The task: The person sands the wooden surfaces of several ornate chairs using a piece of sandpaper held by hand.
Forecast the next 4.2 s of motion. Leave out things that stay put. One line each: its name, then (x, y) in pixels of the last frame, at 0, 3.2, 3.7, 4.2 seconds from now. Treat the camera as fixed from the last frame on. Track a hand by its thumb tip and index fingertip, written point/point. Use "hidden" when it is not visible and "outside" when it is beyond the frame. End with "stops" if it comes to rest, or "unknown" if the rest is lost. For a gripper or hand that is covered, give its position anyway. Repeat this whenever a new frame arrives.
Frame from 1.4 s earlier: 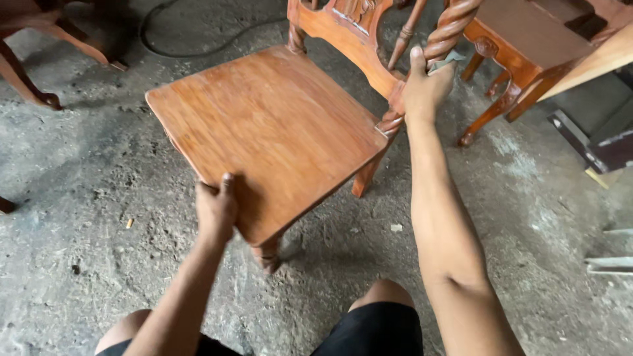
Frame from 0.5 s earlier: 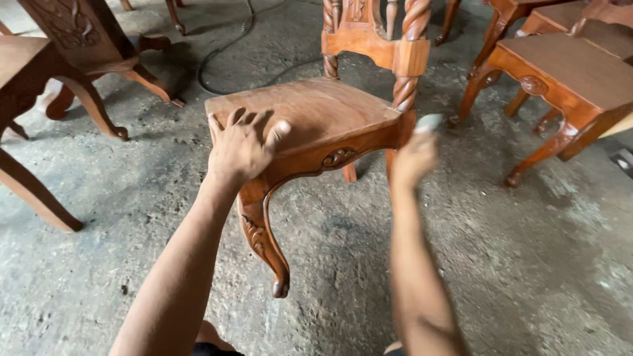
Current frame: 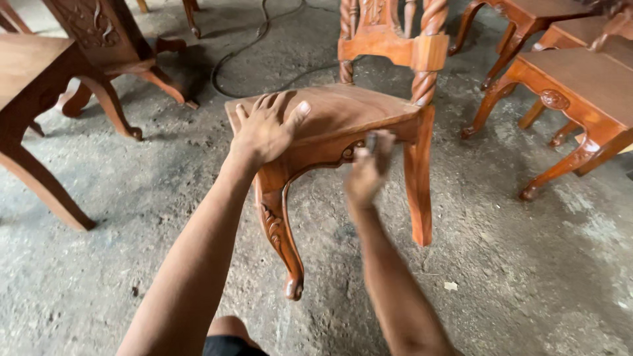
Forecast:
gray piece of sandpaper: (374, 143) (292, 292) (298, 290) (283, 300)
right hand: (350, 150)/(356, 134) (297, 289)/(288, 280) (298, 296)/(296, 309) (295, 280)/(297, 267)

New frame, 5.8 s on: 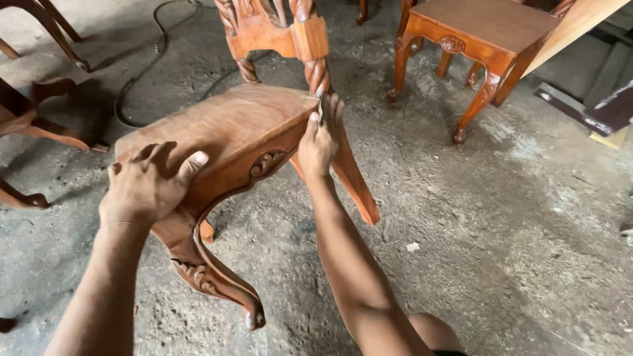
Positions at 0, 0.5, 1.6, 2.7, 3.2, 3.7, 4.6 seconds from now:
carved wooden chair: (247, 129) (242, 126) (239, 124) (236, 128) (239, 126) (244, 130) (277, 166)
gray piece of sandpaper: (321, 109) (366, 190) (317, 143) (318, 152) (335, 110) (361, 136) hidden
left hand: (200, 156)/(177, 140) (204, 147)/(171, 132) (202, 154)/(155, 128) (195, 167)/(152, 143) (184, 155)/(138, 139) (210, 176)/(154, 146) (240, 270)/(233, 255)
right hand: (315, 126)/(327, 109) (360, 188)/(365, 178) (332, 180)/(314, 163) (320, 166)/(315, 160) (327, 122)/(333, 113) (353, 145)/(360, 129) (273, 291)/(282, 264)

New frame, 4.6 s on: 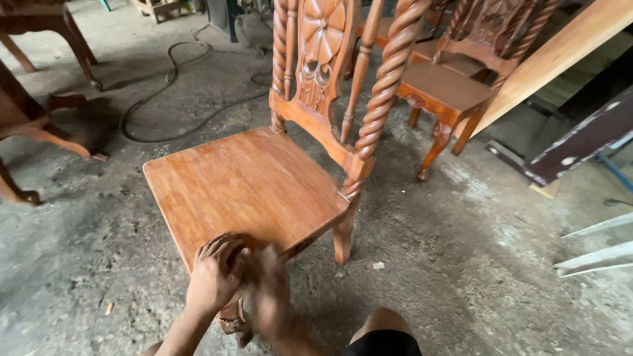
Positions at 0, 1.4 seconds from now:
carved wooden chair: (277, 178) outside
right hand: (268, 269)/(277, 249) outside

